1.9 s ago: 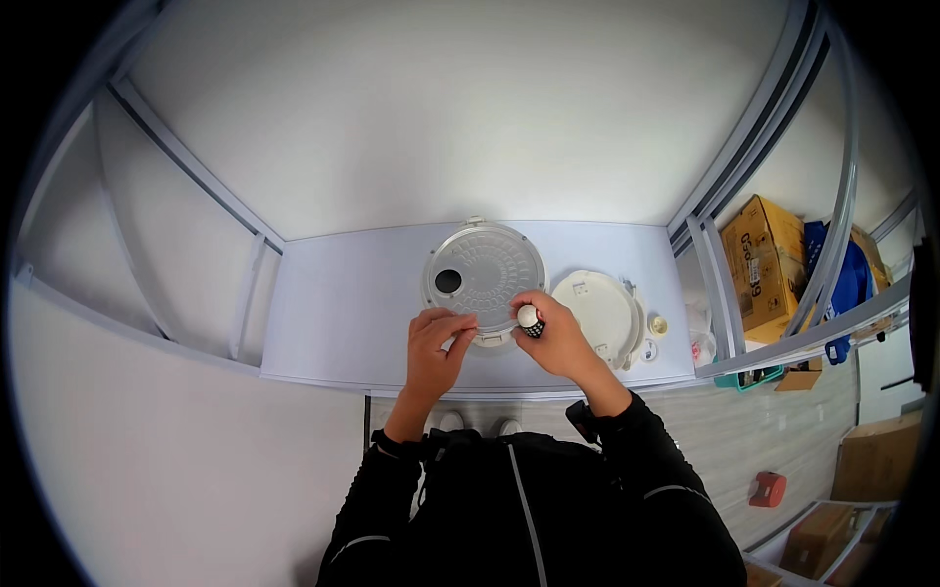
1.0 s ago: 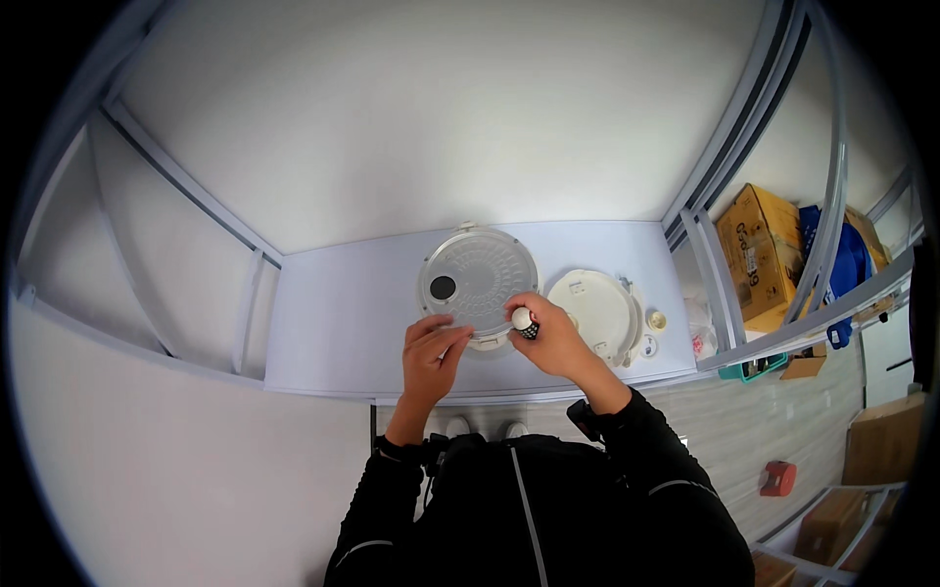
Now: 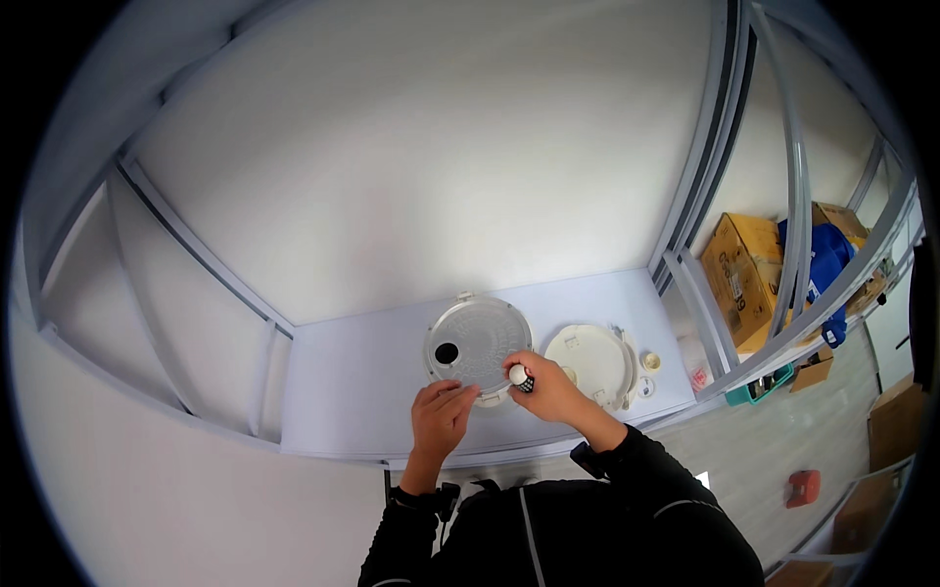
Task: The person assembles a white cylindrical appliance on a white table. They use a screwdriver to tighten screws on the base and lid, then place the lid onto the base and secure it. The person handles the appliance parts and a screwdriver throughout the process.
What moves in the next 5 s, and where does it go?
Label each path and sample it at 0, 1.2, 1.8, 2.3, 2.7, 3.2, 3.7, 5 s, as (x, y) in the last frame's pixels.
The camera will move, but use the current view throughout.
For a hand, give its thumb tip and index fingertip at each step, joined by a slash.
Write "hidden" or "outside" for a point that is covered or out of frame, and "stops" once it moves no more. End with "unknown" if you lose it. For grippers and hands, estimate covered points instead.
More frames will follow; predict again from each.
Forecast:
screwdriver with black, white and red handle: (521, 379) (514, 389) (500, 398) (483, 374) (473, 367) (469, 369) (483, 369) (477, 369)
right hand: (512, 391)/(506, 367) (488, 387)/(514, 360) (472, 393)/(513, 370) (447, 377)/(504, 323) (442, 369)/(477, 316) (454, 376)/(464, 327) (458, 369)/(489, 338) (465, 377)/(478, 339)

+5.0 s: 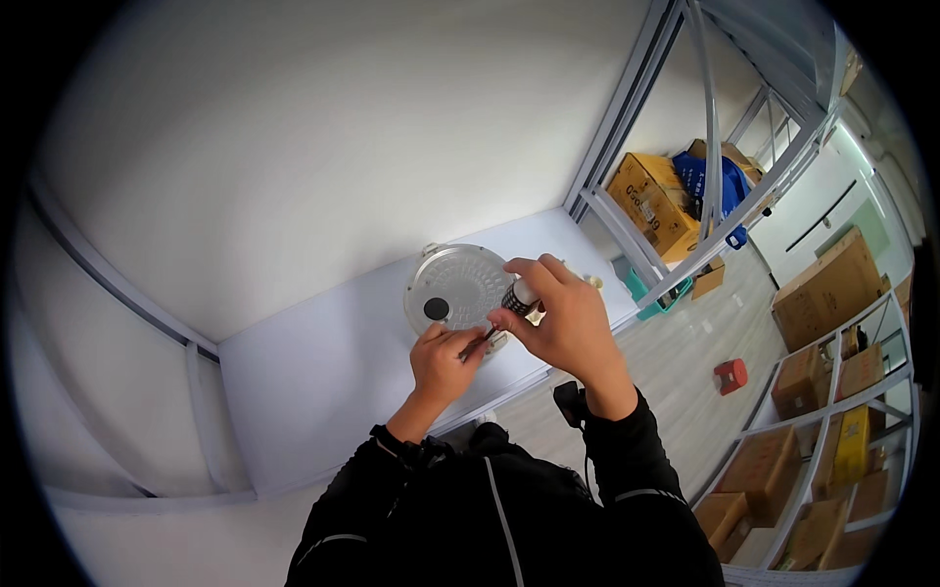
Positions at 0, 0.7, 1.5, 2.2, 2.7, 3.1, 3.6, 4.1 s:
right hand: (499, 315)/(510, 270) (513, 300)/(527, 260) (524, 298)/(537, 262) (505, 315)/(524, 268) (504, 308)/(520, 257) (494, 313)/(511, 257) (512, 298)/(516, 249) (513, 306)/(511, 265)

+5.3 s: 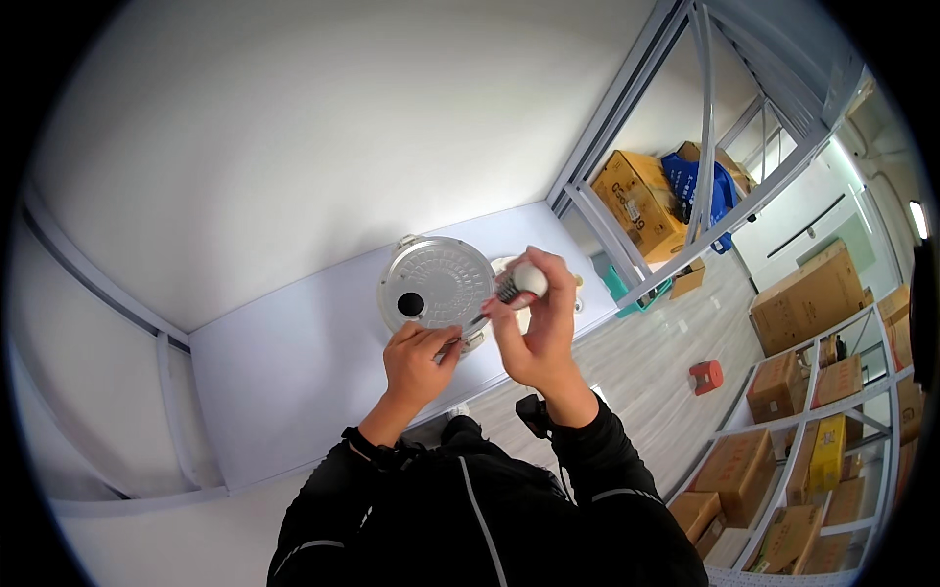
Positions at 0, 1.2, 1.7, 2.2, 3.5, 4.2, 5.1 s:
screwdriver with black, white and red handle: (510, 293) (460, 345) (491, 327) (492, 325) (474, 334) (483, 334) (511, 326)
left hand: (457, 344)/(457, 330) (421, 319)/(415, 319) (430, 339)/(424, 338) (435, 342)/(436, 335) stops
right hand: (496, 307)/(518, 255) (447, 352)/(452, 338) (479, 332)/(478, 316) (481, 326)/(480, 310) (459, 343)/(460, 320) (465, 340)/(467, 317) (488, 330)/(506, 304)

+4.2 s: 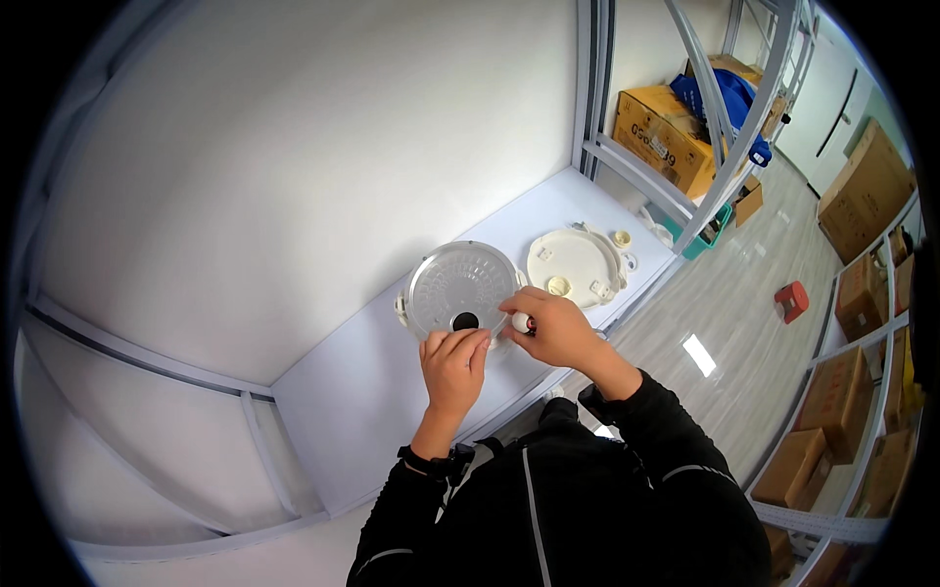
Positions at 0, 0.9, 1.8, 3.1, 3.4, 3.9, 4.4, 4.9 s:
screwdriver with black, white and red handle: (524, 323) (534, 312) (515, 293) (478, 300) (474, 303) (481, 305) (488, 305) (477, 311)
right hand: (509, 333)/(504, 310) (511, 322)/(523, 292) (481, 309)/(505, 246) (469, 314)/(448, 257) (465, 325)/(448, 273) (472, 324)/(459, 268) (482, 321)/(465, 272) (466, 327)/(452, 263)

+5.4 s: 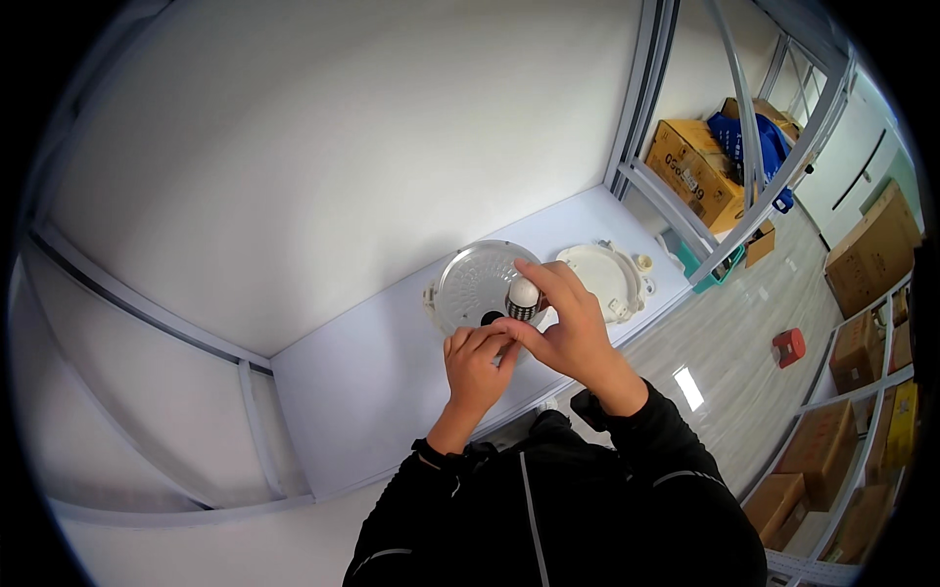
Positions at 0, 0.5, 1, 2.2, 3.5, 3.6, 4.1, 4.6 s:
screwdriver with black, white and red handle: (523, 304) (537, 288) (597, 299) (538, 325) stops
left hand: (514, 345)/(510, 339) (515, 345)/(511, 340) (478, 331)/(469, 320) (481, 344)/(477, 341) (481, 344)/(480, 335) (480, 343)/(479, 334) (484, 348)/(484, 340) (486, 348)/(487, 342)
right hand: (498, 327)/(515, 263) (500, 302)/(538, 249) (562, 300)/(585, 257) (529, 338)/(525, 310) stops

